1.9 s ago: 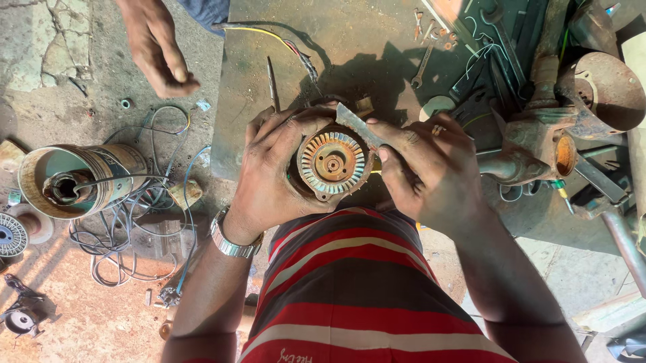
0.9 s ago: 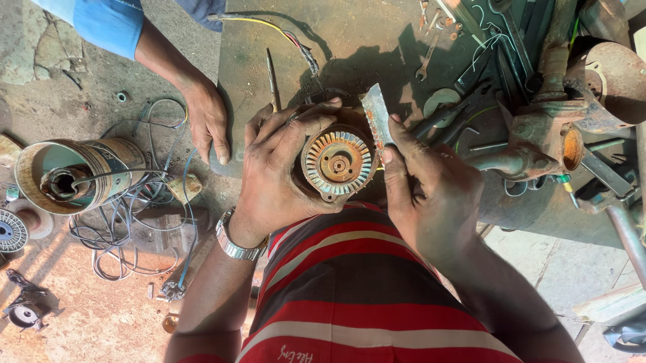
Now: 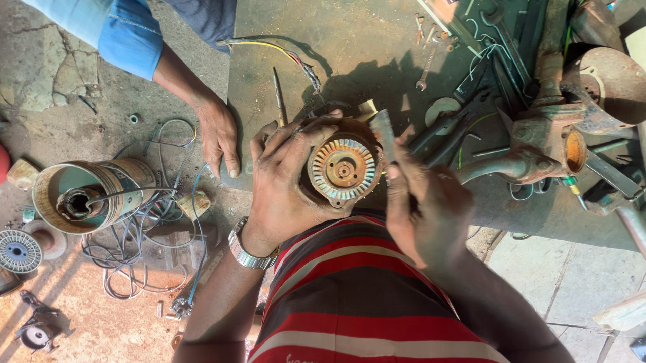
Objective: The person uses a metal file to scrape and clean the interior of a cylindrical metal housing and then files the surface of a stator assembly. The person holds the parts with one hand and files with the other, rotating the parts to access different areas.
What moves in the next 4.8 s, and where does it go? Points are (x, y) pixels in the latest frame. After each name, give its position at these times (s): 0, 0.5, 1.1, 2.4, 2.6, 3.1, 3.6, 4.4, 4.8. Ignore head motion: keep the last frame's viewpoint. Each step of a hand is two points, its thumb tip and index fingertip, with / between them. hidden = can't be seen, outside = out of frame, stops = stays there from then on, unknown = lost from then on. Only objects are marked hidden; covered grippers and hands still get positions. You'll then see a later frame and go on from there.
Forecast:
flat metal file: (387, 141) (380, 132) (376, 138) (384, 162) (398, 154) (414, 138) (393, 143) (385, 164) (389, 164)
left hand: (358, 195)/(329, 131) (355, 203)/(333, 132) (350, 200)/(335, 130) (364, 188)/(323, 134) (363, 194)/(325, 132) (353, 206)/(332, 122) stops
right hand: (392, 159)/(392, 133) (391, 160)/(392, 135) (390, 177)/(387, 146) (392, 192)/(393, 163) (405, 180)/(407, 155) (408, 151)/(406, 165) (384, 153)/(386, 161) (395, 166)/(386, 169) (394, 159)/(384, 161)

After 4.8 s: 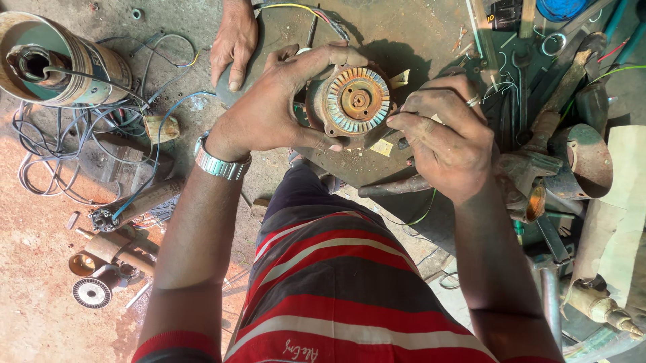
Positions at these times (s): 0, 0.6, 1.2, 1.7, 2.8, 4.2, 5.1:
flat metal file: (394, 126) (389, 126) (385, 132) (385, 136) (376, 142) (362, 147) (367, 147)
left hand: (342, 154)/(363, 63) (345, 157)/(358, 62) (346, 152)/(358, 61) (335, 151)/(355, 62) (338, 149)/(349, 65) (342, 146)/(345, 68) (340, 146)/(342, 67)
right hand: (398, 126)/(393, 118) (392, 139)/(382, 132) (388, 135)/(381, 130) (386, 144)/(389, 143) (370, 141)/(374, 142) (367, 149)/(363, 145) (372, 147)/(367, 147)

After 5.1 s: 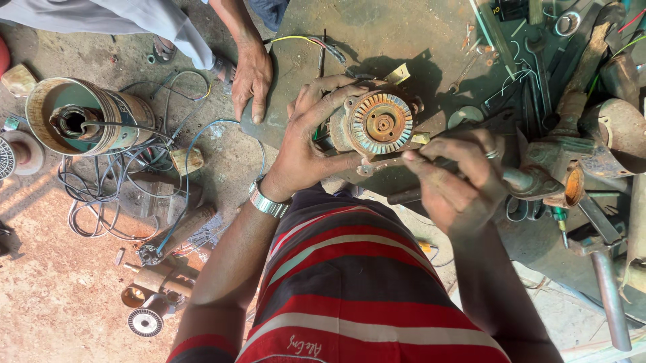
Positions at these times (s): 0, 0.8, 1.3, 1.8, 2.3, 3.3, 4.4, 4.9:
flat metal file: (394, 161) (396, 162) (389, 164) (393, 166) (447, 144) (389, 150) (413, 153) (385, 157)
left hand: (367, 162)/(359, 90) (369, 163)/(360, 94) (368, 163)/(359, 94) (372, 163)/(356, 95) (383, 165)/(350, 97) (380, 172)/(339, 88) stops
right hand: (399, 160)/(394, 162) (395, 162)/(393, 161) (396, 164)/(391, 164) (398, 156)/(396, 157) (457, 143)/(459, 146) (412, 158)/(398, 152) (431, 162)/(430, 165) (420, 163)/(402, 159)

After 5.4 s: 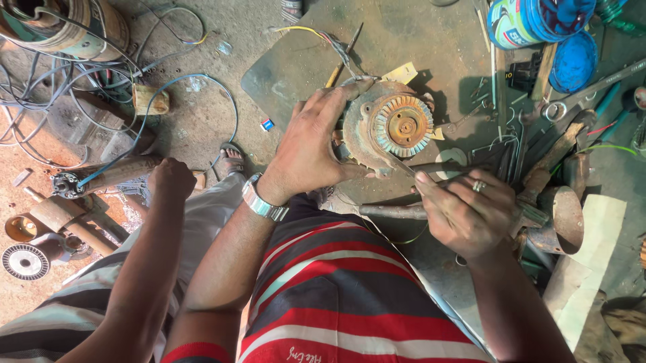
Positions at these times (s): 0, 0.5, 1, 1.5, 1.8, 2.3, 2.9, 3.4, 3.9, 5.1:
rusty motor assembly with finned disc: (390, 125) (371, 122) (379, 122) (386, 123) stops
flat metal file: (404, 167) (372, 154) (398, 162) (383, 148) (395, 161) (380, 146) (400, 160) (374, 154) (396, 155) (389, 154)
left hand: (371, 175)/(364, 79) (361, 171)/(360, 83) (361, 169)/(357, 81) (370, 173)/(365, 78) (369, 174)/(361, 82) (375, 173)/(354, 84) (376, 173)/(373, 59) (381, 172)/(375, 75) (380, 172)/(372, 74) (383, 174)/(368, 76)
right hand: (412, 177)/(405, 167) (391, 177)/(384, 159) (417, 181)/(409, 168) (409, 168)/(399, 157) (412, 175)/(407, 163) (405, 174)/(396, 158) (418, 179)/(417, 168) (400, 174)/(389, 161) (419, 176)/(412, 162) (397, 169)/(392, 156)

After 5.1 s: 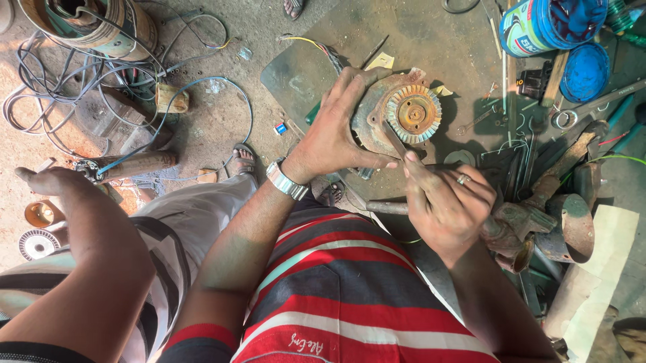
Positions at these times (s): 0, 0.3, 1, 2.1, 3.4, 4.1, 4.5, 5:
flat metal file: (398, 142) (392, 136) (387, 125) (389, 138) (384, 124) (388, 138) (380, 130) (379, 132)
left hand: (391, 167)/(382, 70) (392, 169)/(387, 71) (389, 166)/(376, 77) (391, 166)/(363, 79) (391, 157)/(363, 78) (390, 167)/(374, 65) stops
right hand: (405, 159)/(401, 143) (409, 158)/(402, 142) (395, 150)/(395, 133) (391, 154)/(395, 136) (390, 152)/(393, 136) (392, 159)/(396, 138) (388, 155)/(389, 133) (387, 155)/(389, 133)

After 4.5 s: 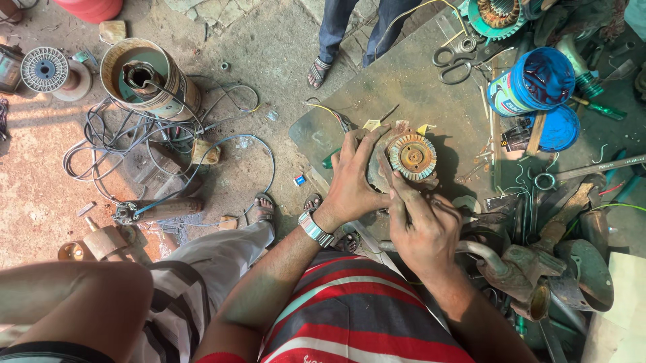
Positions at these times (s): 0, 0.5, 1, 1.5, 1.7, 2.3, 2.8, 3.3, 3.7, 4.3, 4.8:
flat metal file: (388, 171) (386, 173) (382, 161) (397, 187) (451, 185) (423, 189) (398, 190) (407, 184) (395, 177) (402, 176) (386, 163)
left hand: (396, 201)/(384, 125) (397, 201)/(383, 125) (395, 196)/(381, 125) (404, 206)/(381, 125) (407, 209)/(384, 126) (408, 209)/(387, 126) (406, 209)/(388, 126) (406, 211)/(391, 125) (405, 209)/(391, 125) stops
right hand: (395, 193)/(395, 174) (394, 193)/(395, 174) (391, 191)/(393, 171) (411, 207)/(411, 190) (462, 208)/(467, 192) (448, 200)/(435, 190) (426, 207)/(405, 190) (425, 207)/(415, 186) (415, 206)/(408, 184) (413, 190)/(403, 171) (405, 190)/(398, 171)

